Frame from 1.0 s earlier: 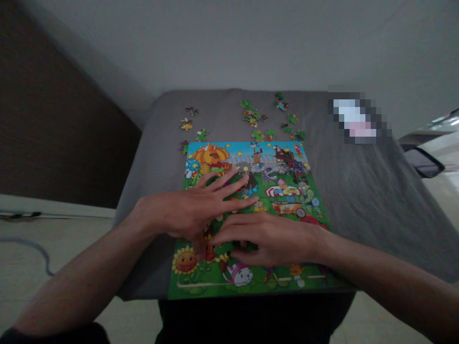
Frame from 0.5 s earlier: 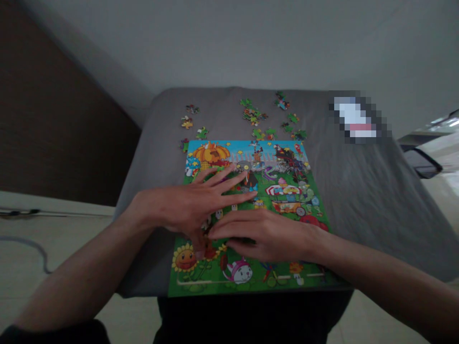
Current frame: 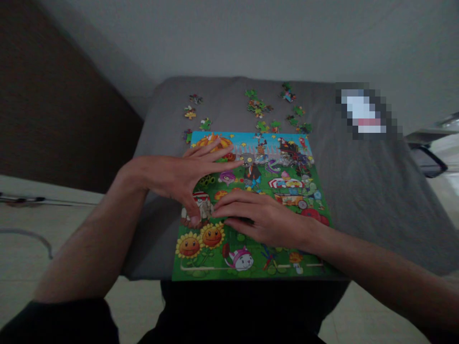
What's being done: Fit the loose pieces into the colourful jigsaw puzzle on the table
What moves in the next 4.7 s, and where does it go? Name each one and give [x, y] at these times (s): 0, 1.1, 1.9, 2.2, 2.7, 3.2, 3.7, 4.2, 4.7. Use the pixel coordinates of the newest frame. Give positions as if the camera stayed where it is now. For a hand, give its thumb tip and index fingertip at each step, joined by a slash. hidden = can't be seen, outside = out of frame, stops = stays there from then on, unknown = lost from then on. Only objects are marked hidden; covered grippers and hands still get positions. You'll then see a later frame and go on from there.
green jigsaw piece with pale markings: [205, 124] [205, 124] [205, 124] [205, 124] [205, 124] [205, 124] [204, 118] [233, 179] [259, 178]
left hand: [205, 229]/[240, 163] [208, 222]/[242, 171] [206, 224]/[239, 171] [204, 224]/[239, 171] [207, 225]/[239, 172] [193, 122]/[195, 115] [207, 118]/[202, 118] [222, 178]/[215, 178] [250, 177]/[234, 173]
right hand: [223, 221]/[209, 222] [215, 235]/[207, 233] [225, 240]/[222, 235] [222, 237]/[223, 231] [224, 235]/[224, 230] [279, 143]/[269, 144] [277, 145]/[266, 149] [277, 147]/[267, 152] [255, 181]/[248, 180]

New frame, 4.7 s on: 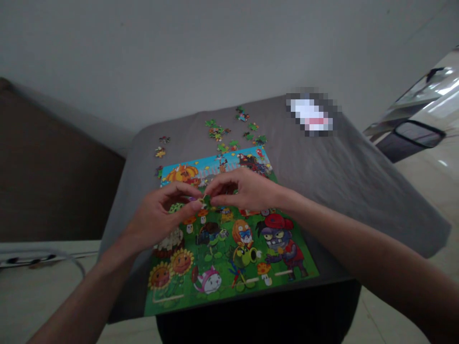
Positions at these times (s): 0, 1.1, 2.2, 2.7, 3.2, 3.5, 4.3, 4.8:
green jigsaw piece with pale markings: [204, 202] [209, 234] [209, 237] [209, 237] [211, 240] [235, 234] [240, 248] [244, 250]
left hand: [202, 201]/[195, 199] [219, 251]/[204, 222] [218, 242]/[202, 214] [221, 235]/[204, 207] [205, 212]/[205, 202] [210, 218]/[214, 209] [225, 264]/[240, 256] [226, 261]/[240, 257]
right hand: [209, 204]/[204, 203] [214, 229]/[208, 234] [215, 229]/[209, 236] [215, 230]/[209, 236] [216, 231]/[210, 238] [238, 233]/[227, 232] [257, 251]/[237, 242] [263, 244]/[246, 240]

